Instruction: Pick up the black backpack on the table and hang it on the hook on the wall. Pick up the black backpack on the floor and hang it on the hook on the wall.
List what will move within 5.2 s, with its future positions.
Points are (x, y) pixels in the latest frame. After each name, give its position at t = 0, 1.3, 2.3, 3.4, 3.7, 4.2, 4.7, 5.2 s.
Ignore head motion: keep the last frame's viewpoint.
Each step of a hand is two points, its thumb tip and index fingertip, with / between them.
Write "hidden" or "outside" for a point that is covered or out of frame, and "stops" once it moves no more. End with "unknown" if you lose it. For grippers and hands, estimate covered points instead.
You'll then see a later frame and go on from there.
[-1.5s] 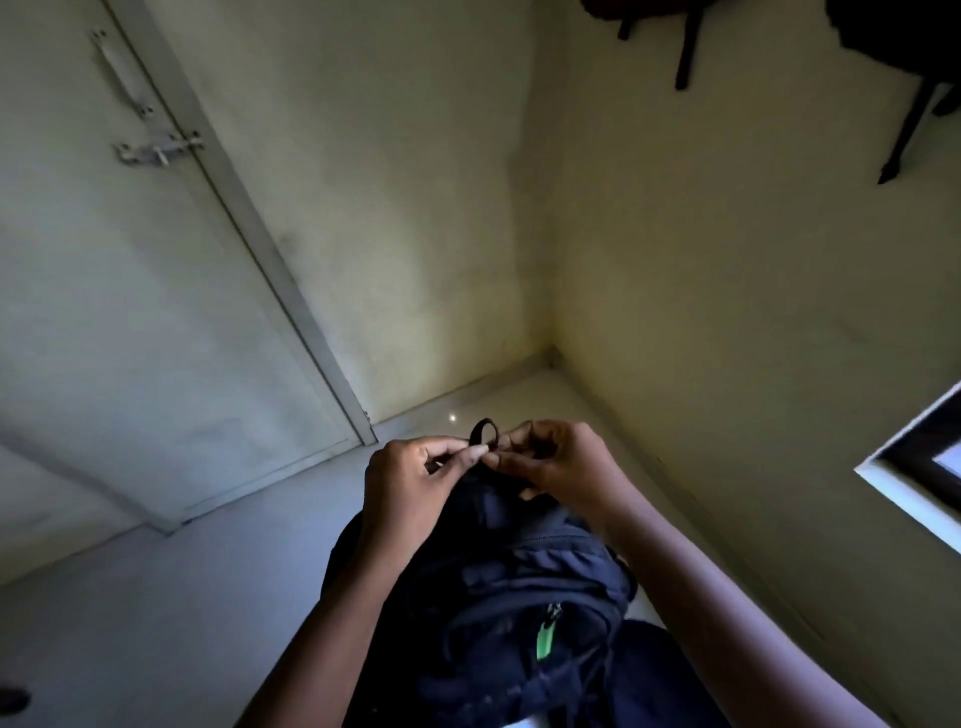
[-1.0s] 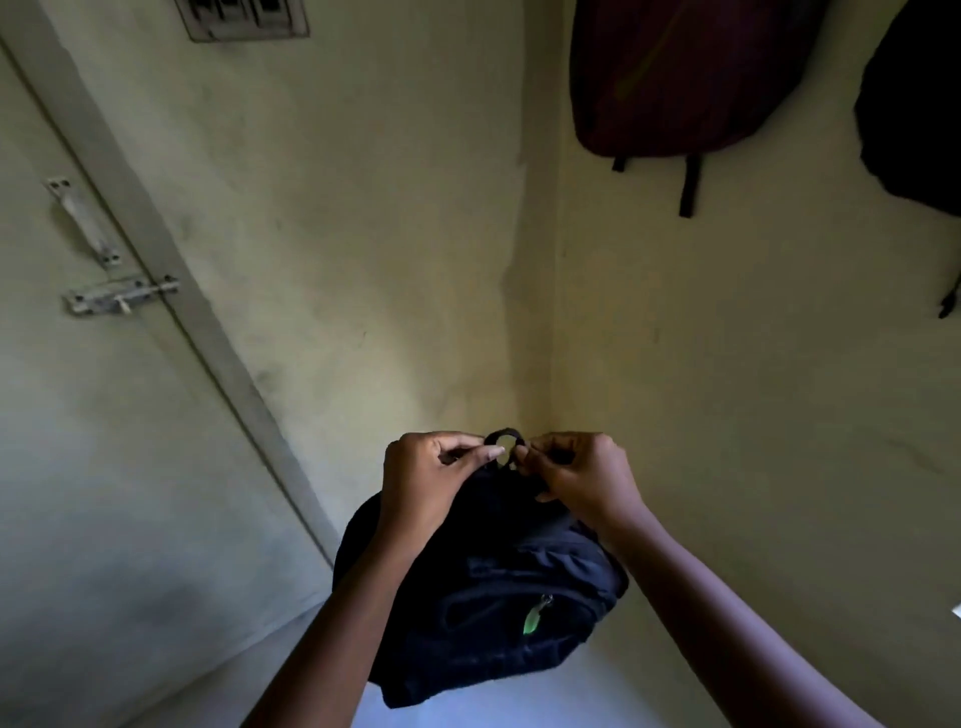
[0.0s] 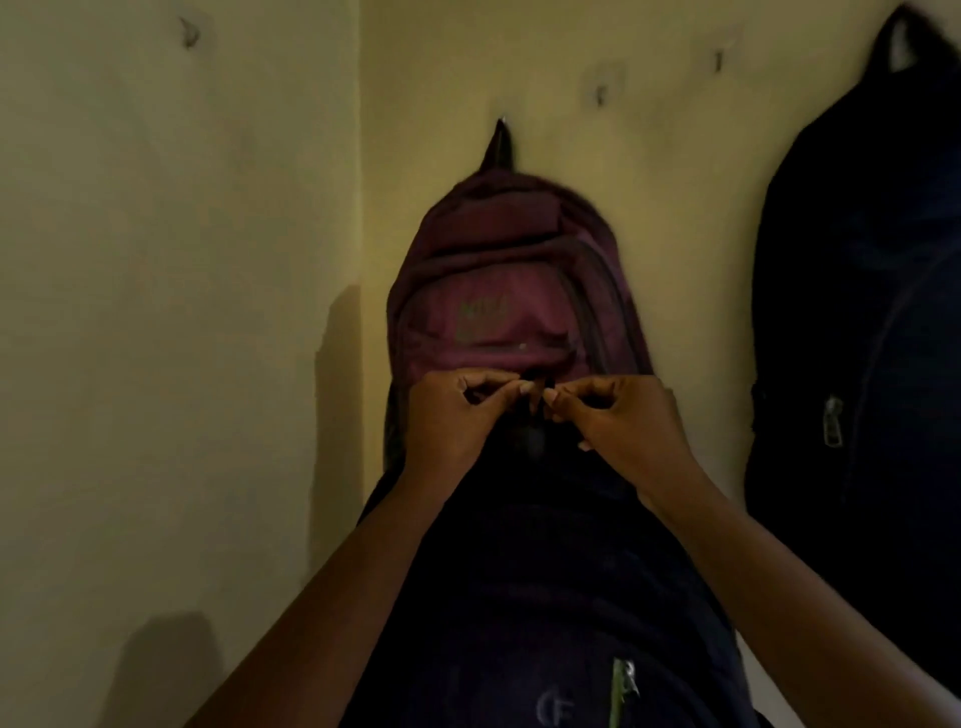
black backpack with green zipper: (541, 615) (595, 243) (574, 266) hidden hidden hidden hidden hidden
left hand: (527, 385)/(523, 375) (586, 85)/(578, 91) (582, 114)/(577, 112) unknown
right hand: (546, 387)/(543, 398) (615, 84)/(622, 84) (626, 112)/(629, 122) unknown

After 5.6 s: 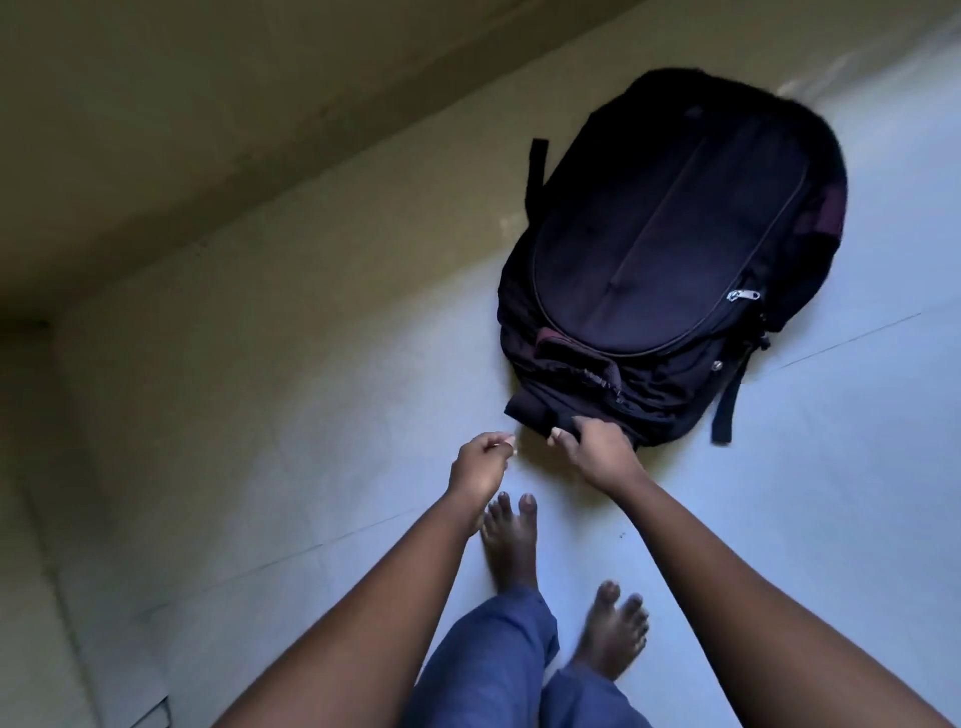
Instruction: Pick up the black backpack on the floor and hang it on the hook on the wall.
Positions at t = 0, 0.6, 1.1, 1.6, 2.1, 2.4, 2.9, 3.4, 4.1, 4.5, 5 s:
black backpack with maroon patches: (668, 258) (746, 443) hidden hidden hidden hidden hidden hidden hidden hidden hidden

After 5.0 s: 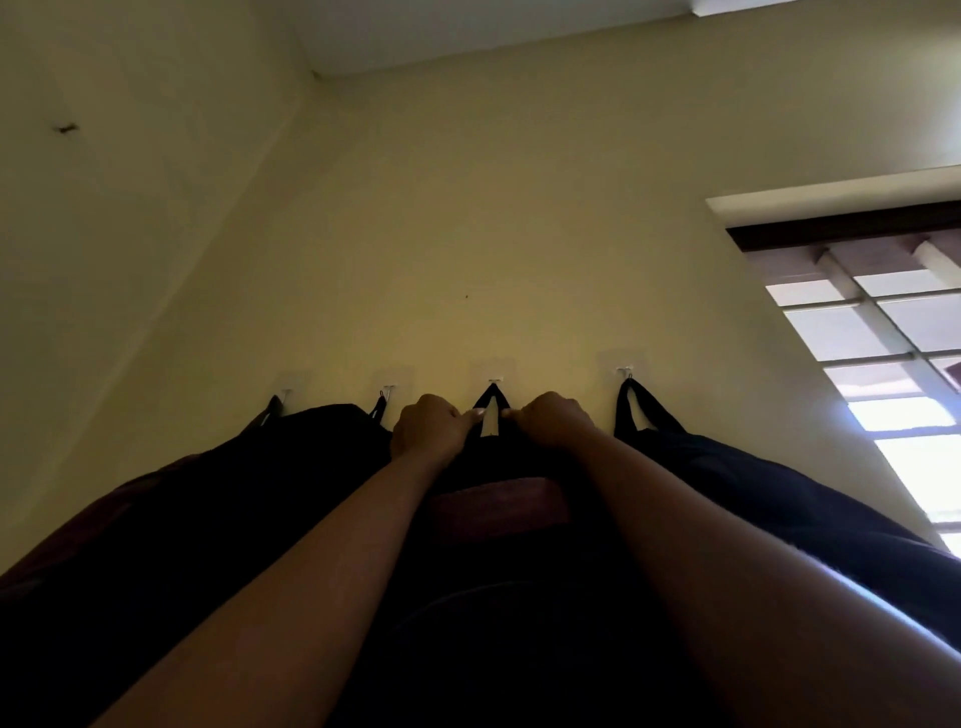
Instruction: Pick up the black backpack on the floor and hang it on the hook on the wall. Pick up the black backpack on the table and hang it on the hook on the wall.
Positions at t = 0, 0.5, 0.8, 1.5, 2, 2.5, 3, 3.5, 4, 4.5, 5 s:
black backpack with maroon patches: (503, 615) (516, 666) outside outside outside hidden hidden hidden hidden hidden hidden
left hand: (480, 408)/(463, 443) (503, 387)/(510, 411) (530, 362)/(525, 387) unknown
right hand: (504, 410)/(529, 438) (566, 365)/(563, 404) (685, 362)/(646, 415) unknown

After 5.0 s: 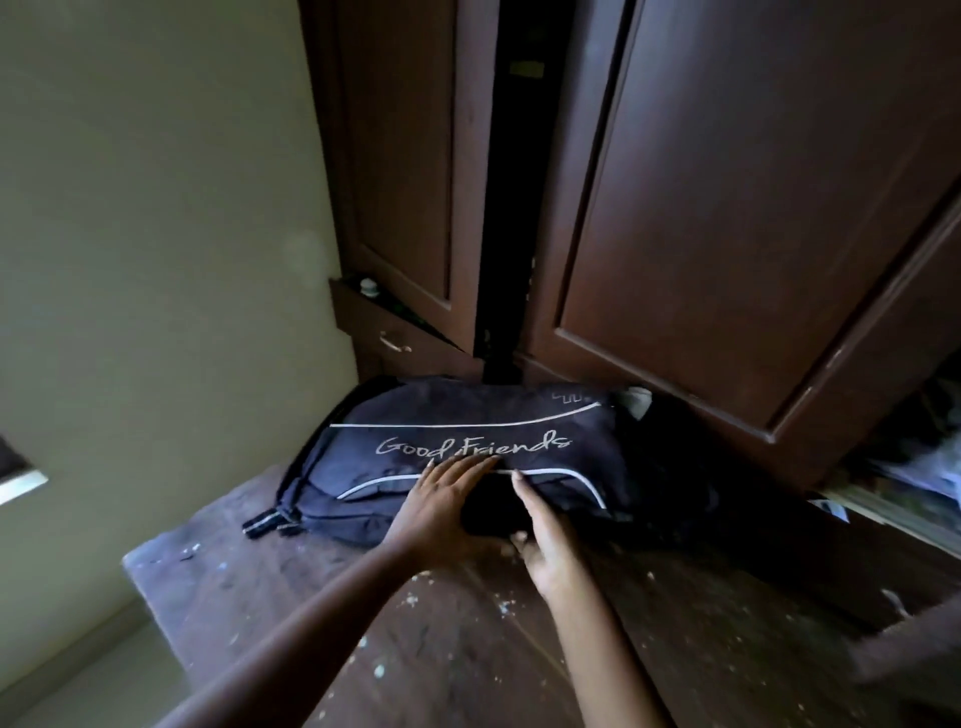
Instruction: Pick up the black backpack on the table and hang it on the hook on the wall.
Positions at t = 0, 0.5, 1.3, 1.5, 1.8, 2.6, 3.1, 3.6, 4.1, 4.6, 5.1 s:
black "Good Friends" backpack: (473, 458) outside hidden hidden hidden hidden hidden hidden hidden hidden hidden
left hand: (506, 540)/(495, 454) outside/(132, 725) unknown
right hand: (507, 480)/(504, 482) outside unknown

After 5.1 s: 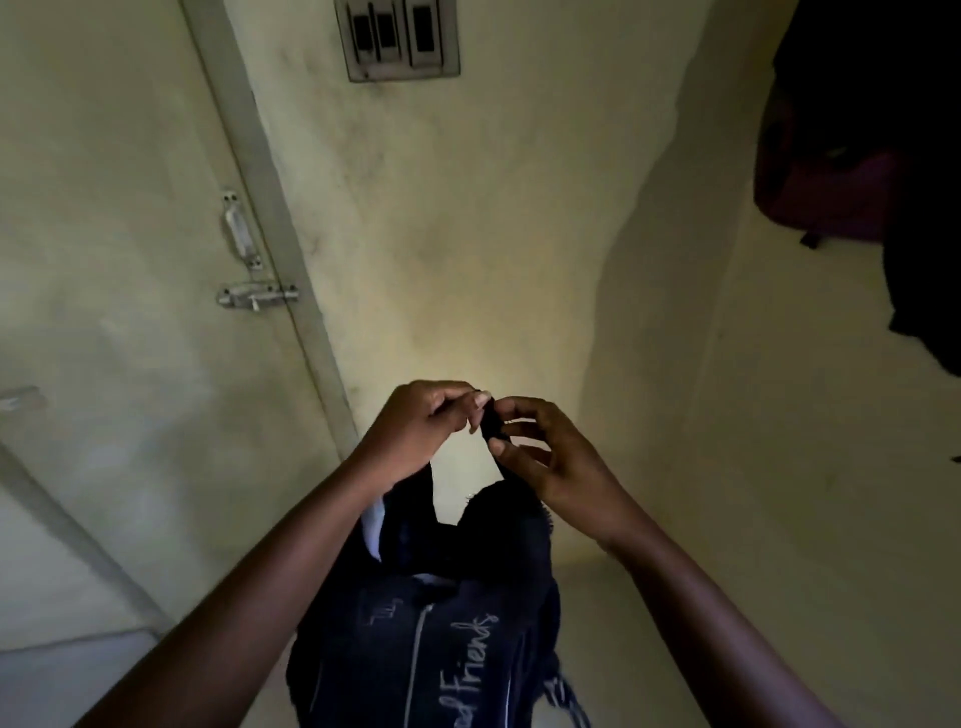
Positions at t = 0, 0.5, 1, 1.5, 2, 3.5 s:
black "Good Friends" backpack: (428, 630) (502, 332) (550, 208) (575, 69) outside outside
left hand: (488, 380)/(476, 419) (490, 160)/(488, 189) (518, 99)/(520, 107) outside outside outside
right hand: (493, 430)/(494, 403) (518, 186)/(510, 200) (563, 29)/(556, 54) outside outside outside

